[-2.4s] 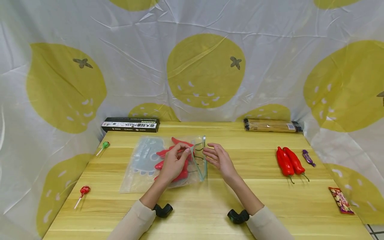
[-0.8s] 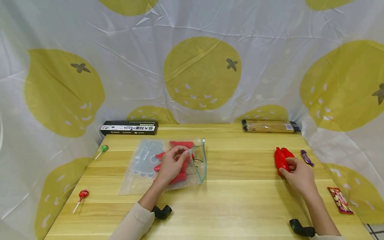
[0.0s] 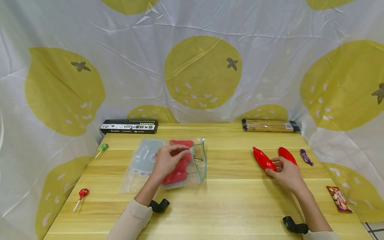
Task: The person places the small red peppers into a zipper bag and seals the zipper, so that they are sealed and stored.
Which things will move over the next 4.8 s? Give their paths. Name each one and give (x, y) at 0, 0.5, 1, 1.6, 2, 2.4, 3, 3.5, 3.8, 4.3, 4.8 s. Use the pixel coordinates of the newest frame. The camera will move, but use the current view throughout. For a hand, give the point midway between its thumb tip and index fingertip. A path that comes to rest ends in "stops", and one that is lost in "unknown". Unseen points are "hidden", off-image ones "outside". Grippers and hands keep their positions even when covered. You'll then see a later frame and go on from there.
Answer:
small red pepper: (264, 160) (225, 154) (198, 154) (187, 153) (188, 153) hidden hidden hidden hidden hidden hidden
small red pepper: (289, 157) (289, 157) (289, 157) (289, 157) (289, 157) (289, 157) (289, 157) (289, 157) (289, 158) (289, 160) (262, 150)
right hand: (264, 167) (229, 159) (204, 153) (195, 152) (208, 150) (205, 150) (213, 148) (261, 153) (282, 158) (286, 165) (264, 157)

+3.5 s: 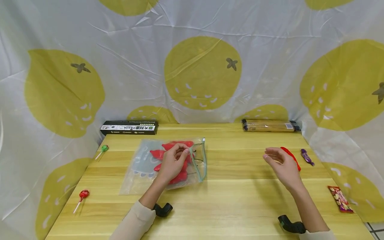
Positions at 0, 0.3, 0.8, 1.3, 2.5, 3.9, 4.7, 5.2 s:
clear zipper bag: (164, 165) (165, 165) (165, 165) (165, 165) (164, 165) (164, 166) (176, 162) (210, 161)
small red pepper: (291, 157) (289, 159) (290, 160) (262, 150) (190, 154) hidden hidden hidden
left hand: (185, 150) (185, 150) (185, 150) (185, 150) (186, 151) (184, 149) (184, 145) (211, 146)
right hand: (261, 154) (283, 158) (286, 165) (264, 157) (195, 153) (203, 152) (207, 151) (215, 122)

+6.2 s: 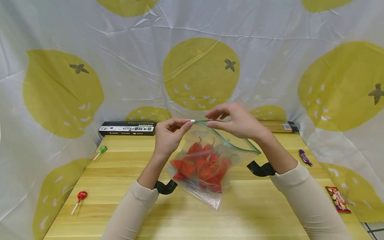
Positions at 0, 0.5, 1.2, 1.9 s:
clear zipper bag: (207, 161) (204, 164) (201, 146) (202, 154)
left hand: (187, 123) (188, 127) (155, 114) (188, 122)
right hand: (203, 121) (192, 128) (241, 118) (195, 125)

